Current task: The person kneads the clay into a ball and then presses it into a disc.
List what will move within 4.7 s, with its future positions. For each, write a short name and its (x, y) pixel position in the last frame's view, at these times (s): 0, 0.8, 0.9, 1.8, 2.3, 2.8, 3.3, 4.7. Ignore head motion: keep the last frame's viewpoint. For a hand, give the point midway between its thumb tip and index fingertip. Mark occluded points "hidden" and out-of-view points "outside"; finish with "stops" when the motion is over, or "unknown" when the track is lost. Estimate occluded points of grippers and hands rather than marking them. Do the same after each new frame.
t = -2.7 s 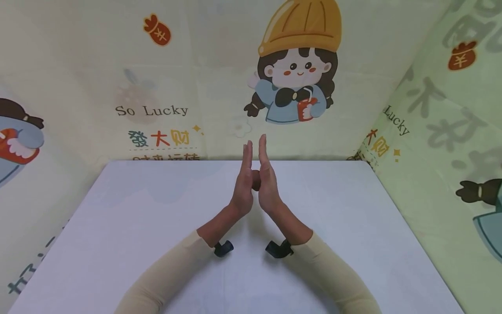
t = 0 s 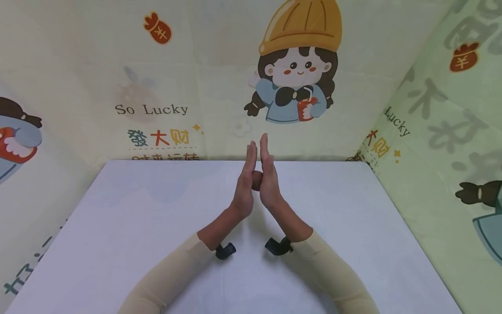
brown clay ball: (256, 181) (252, 179) (251, 179) (248, 178) (257, 180) (260, 179) (259, 174) (249, 173)
left hand: (251, 157) (243, 150) (241, 149) (236, 144) (250, 154) (252, 159) (251, 154) (238, 140)
right hand: (267, 145) (263, 149) (260, 151) (258, 156) (267, 147) (272, 141) (270, 137) (261, 152)

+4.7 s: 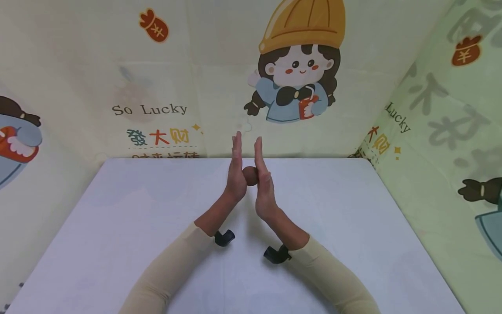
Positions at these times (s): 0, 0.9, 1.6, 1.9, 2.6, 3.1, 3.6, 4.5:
brown clay ball: (250, 175) (261, 182) (254, 181) (251, 181) (248, 180) (254, 184) (259, 185) (251, 186)
left hand: (239, 142) (255, 160) (243, 150) (239, 146) (236, 144) (245, 154) (252, 163) (236, 148)
right hand: (262, 155) (270, 144) (263, 151) (261, 157) (258, 161) (261, 155) (266, 148) (258, 163)

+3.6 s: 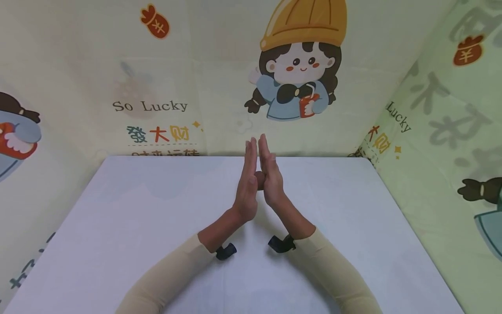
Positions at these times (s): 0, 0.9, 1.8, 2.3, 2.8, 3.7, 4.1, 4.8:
brown clay ball: (260, 181) (251, 181) (252, 179) (254, 180) (257, 180) (242, 177) (241, 177) (253, 181)
left hand: (253, 158) (236, 143) (239, 142) (241, 148) (248, 150) (226, 138) (225, 139) (243, 150)
right hand: (266, 144) (259, 159) (261, 159) (264, 154) (267, 149) (250, 153) (247, 156) (261, 153)

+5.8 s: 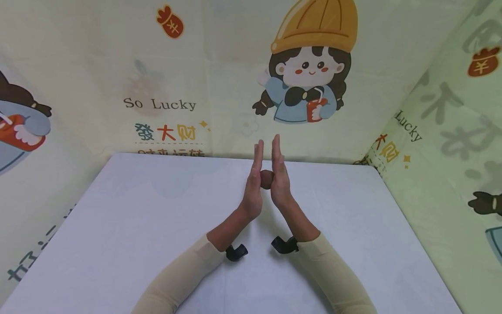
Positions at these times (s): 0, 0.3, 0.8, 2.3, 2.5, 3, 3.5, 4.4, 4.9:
brown clay ball: (267, 179) (264, 178) (252, 180) (268, 181) (271, 180) (264, 180) (254, 180) (251, 178) (263, 180)
left hand: (258, 156) (254, 152) (239, 144) (260, 157) (264, 160) (255, 154) (242, 146) (239, 144) (258, 156)
right hand: (279, 145) (276, 147) (263, 155) (282, 146) (283, 143) (277, 148) (266, 155) (261, 157) (275, 148)

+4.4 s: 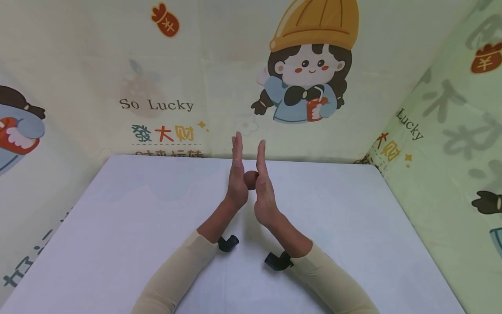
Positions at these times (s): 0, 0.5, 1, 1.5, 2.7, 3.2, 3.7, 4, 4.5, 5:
brown clay ball: (251, 180) (263, 182) (265, 180) (255, 176) (250, 180) (259, 184) (269, 187) (273, 187) (263, 184) (252, 182)
left hand: (238, 145) (258, 158) (258, 158) (244, 146) (236, 144) (250, 154) (262, 165) (265, 169) (252, 158) (237, 148)
right hand: (261, 159) (275, 149) (278, 145) (268, 148) (259, 159) (268, 158) (282, 151) (286, 148) (275, 152) (261, 159)

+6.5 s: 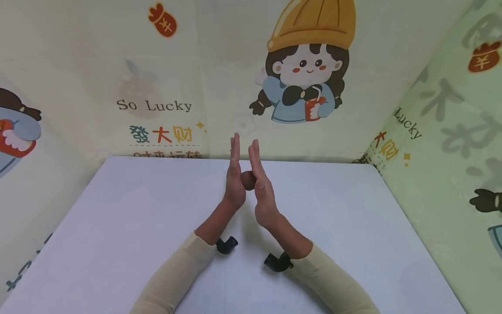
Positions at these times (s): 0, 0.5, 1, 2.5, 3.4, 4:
brown clay ball: (248, 181) (261, 180) (266, 179) (245, 180) (254, 182) (263, 182)
left hand: (236, 146) (253, 154) (259, 157) (229, 141) (246, 151) (255, 158)
right hand: (253, 163) (267, 148) (275, 144) (252, 161) (260, 159) (274, 151)

